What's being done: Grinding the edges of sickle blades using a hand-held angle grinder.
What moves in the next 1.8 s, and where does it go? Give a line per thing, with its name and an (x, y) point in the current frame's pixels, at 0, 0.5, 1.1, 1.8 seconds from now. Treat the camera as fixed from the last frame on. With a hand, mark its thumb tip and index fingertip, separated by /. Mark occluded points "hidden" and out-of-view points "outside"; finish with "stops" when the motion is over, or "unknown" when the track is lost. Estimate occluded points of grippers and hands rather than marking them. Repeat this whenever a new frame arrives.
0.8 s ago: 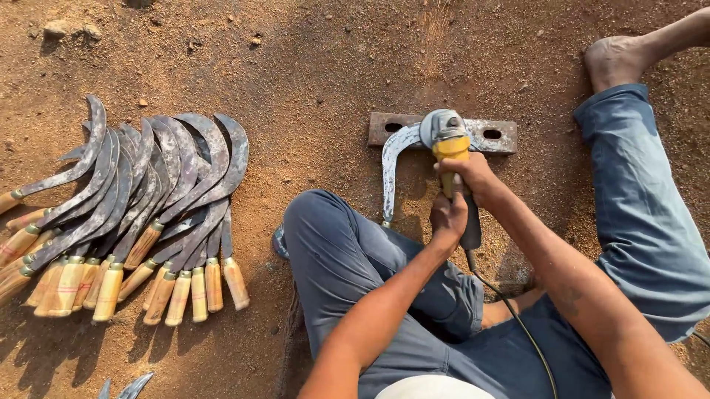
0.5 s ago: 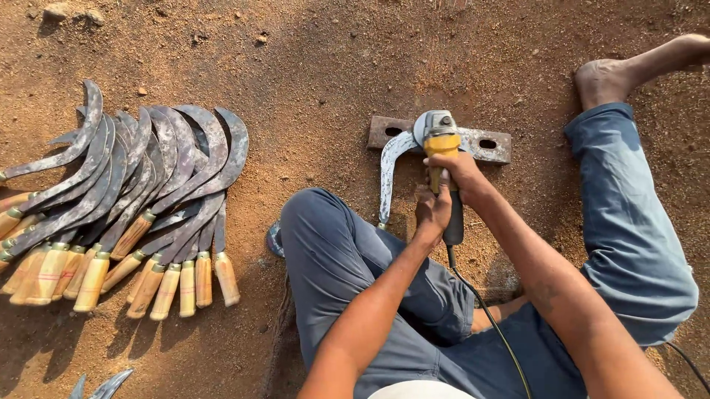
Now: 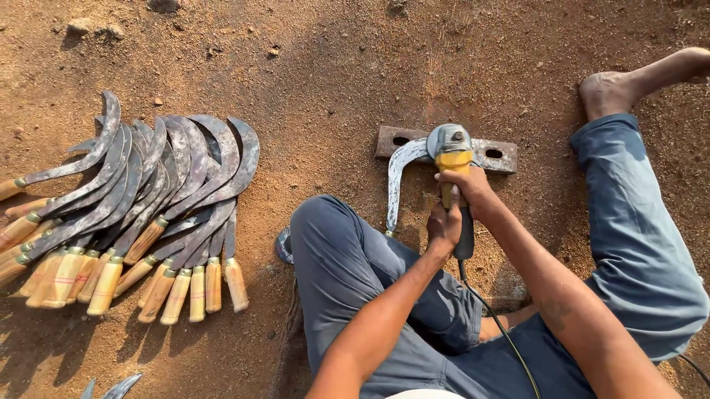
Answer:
yellow angle grinder: (455, 166) (485, 182) (476, 183) (494, 190)
left hand: (455, 191)/(458, 212) (476, 211)/(469, 225) (471, 208)/(468, 230) (495, 219)/(485, 241)
right hand: (439, 177)/(441, 173) (464, 193)/(463, 189) (458, 192)/(458, 186) (481, 199)/(482, 195)

